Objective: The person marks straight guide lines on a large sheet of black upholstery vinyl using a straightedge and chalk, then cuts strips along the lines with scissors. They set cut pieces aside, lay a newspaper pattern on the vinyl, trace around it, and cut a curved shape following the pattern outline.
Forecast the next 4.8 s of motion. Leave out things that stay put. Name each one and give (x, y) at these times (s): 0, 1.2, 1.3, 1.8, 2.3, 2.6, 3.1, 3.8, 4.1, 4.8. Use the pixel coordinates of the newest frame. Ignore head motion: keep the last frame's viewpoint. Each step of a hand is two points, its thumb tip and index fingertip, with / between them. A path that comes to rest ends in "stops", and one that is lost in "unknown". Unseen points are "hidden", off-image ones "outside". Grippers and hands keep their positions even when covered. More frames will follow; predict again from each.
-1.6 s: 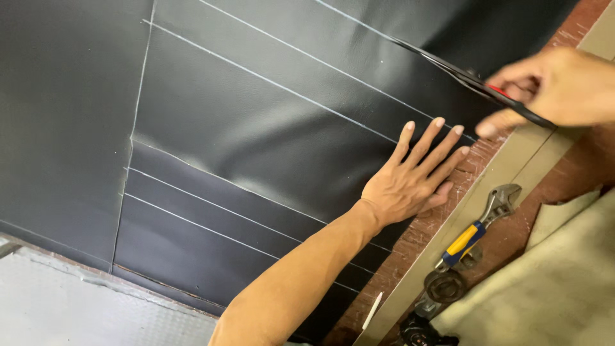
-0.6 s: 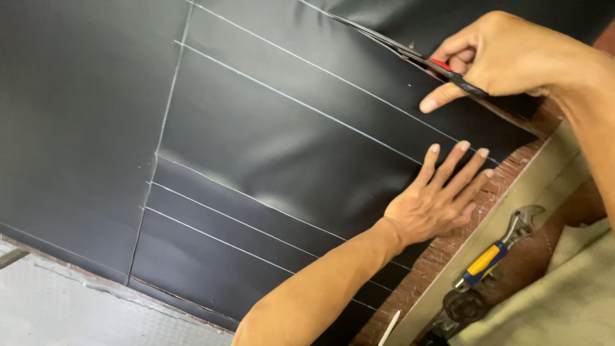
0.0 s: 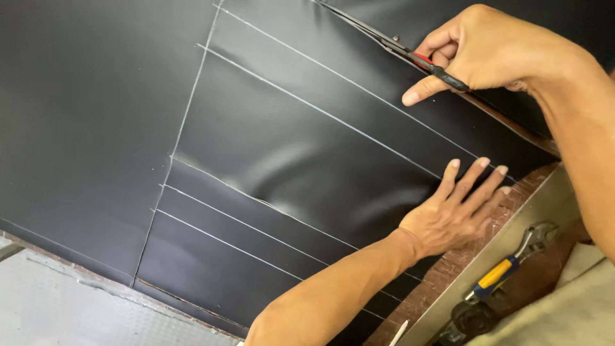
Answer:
red and black scissors: (396, 46) (345, 7) (346, 10) (526, 76) (556, 159) stops
chalk-lined black vinyl piece: (341, 130) (341, 130) (341, 130) (295, 113) outside (255, 332) (279, 250) (246, 288) outside outside
chalk-lined black vinyl piece: (250, 248) (250, 248) (250, 248) (250, 248) (275, 265) (355, 293) (176, 182) (209, 266) outside outside
left hand: (483, 223)/(504, 185) (480, 211)/(502, 186) (478, 214)/(501, 187) (365, 204)/(370, 164) unknown
right hand: (409, 102)/(417, 78) (340, 49)/(377, 31) (336, 53)/(374, 34) (509, 134)/(537, 80) (384, 335)/(385, 316) (377, 336)/(372, 317) (333, 337)/(348, 333) (210, 307)/(232, 288) outside/(262, 340) outside

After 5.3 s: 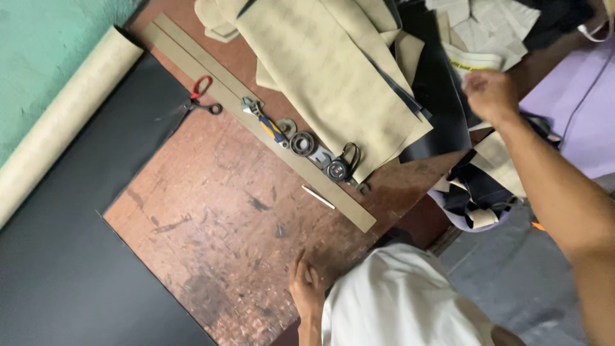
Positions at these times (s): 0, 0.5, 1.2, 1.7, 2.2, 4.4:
newspaper pattern: (473, 69) (473, 69) (464, 66) (442, 63) (464, 79) hidden
stack of black vinyl rectangles with beige backing: (434, 96) (434, 96) (434, 96) (410, 100) (394, 92) (273, 208)
left hand: (311, 269)/(310, 251) (319, 262)/(320, 248) (331, 234)/(330, 221) (428, 128)/(399, 112) (382, 113)/(380, 108) (293, 233)/(268, 226)
right hand: (459, 79)/(463, 75) (439, 93)/(443, 85) (445, 92)/(448, 85) (424, 85)/(420, 82) (473, 95)/(472, 90) unknown

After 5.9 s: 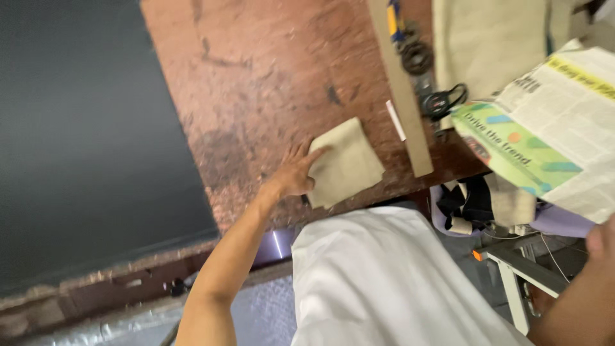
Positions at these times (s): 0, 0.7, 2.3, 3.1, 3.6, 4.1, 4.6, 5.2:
newspaper pattern: (548, 130) outside (151, 198) (136, 126) (183, 158) (190, 175) (176, 141) (178, 164)
stack of black vinyl rectangles with beige backing: (344, 163) outside hidden hidden hidden hidden hidden hidden
left hand: (309, 180)/(325, 148) outside (74, 199)/(70, 191) unknown
right hand: (608, 187)/(601, 171) outside (236, 184)/(220, 165) (169, 208)/(159, 188) (220, 206)/(223, 182) (218, 223)/(234, 189) stops

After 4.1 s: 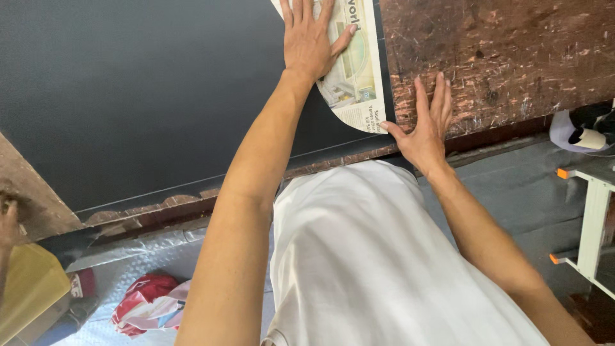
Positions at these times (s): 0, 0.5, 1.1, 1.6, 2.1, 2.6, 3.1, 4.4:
newspaper pattern: (354, 58) (339, 1) (340, 39) (342, 49) (335, 22) (347, 67) (340, 39) outside
left hand: (355, 28)/outside (349, 23)/outside (366, 127)/(358, 90) (372, 139)/(363, 96) (369, 127)/(369, 100) (371, 158)/(391, 147) outside outside
right hand: (382, 126)/(420, 78) (384, 127)/(418, 78) (386, 128)/(422, 80) (389, 127)/(421, 80) (402, 120)/(420, 82) (394, 151)/(404, 88) (360, 66)/(356, 57) outside

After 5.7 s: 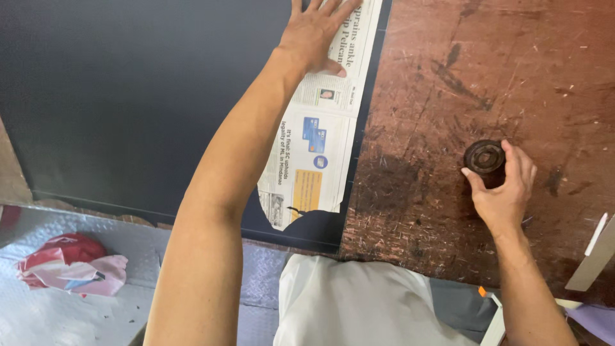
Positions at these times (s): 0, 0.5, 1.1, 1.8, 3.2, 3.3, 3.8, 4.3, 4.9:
newspaper pattern: (317, 111) (318, 110) (322, 110) (325, 120) (317, 145) (316, 147) (316, 158) (310, 169) (310, 165)
round metal bearing weight: (485, 159) (484, 158) (466, 127) hidden hidden hidden hidden hidden hidden
left hand: (340, 78)/outside (339, 78)/(355, 1) (340, 82)/outside (350, 78)/(339, 16) (325, 182)/(325, 159) (325, 182)/(325, 159) (306, 174)/(308, 155) (279, 207)/(279, 188) (286, 216)/(284, 186)
right hand: (466, 173)/(504, 147) (466, 172)/(502, 144) (445, 141)/(491, 102) (352, 65)/(374, 4) (340, 206)/(341, 188) (336, 208)/(342, 188) (333, 213)/(340, 191) stops

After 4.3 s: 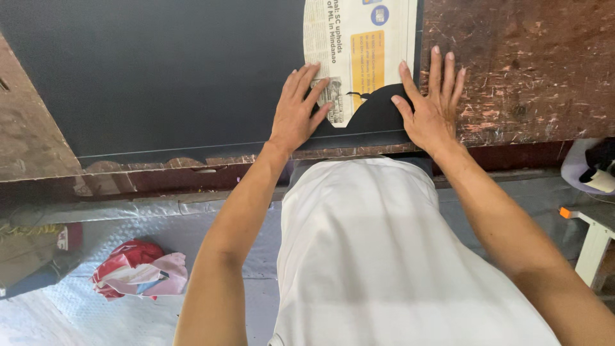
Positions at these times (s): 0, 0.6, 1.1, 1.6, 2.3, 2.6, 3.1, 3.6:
left hand: (330, 105)/(326, 78) (339, 117)/(331, 77) (339, 116)/(331, 77) (340, 119)/(332, 79) (338, 118)/(332, 79) (339, 118)/(331, 79) (340, 131)/(332, 78) (328, 104)/(332, 80)

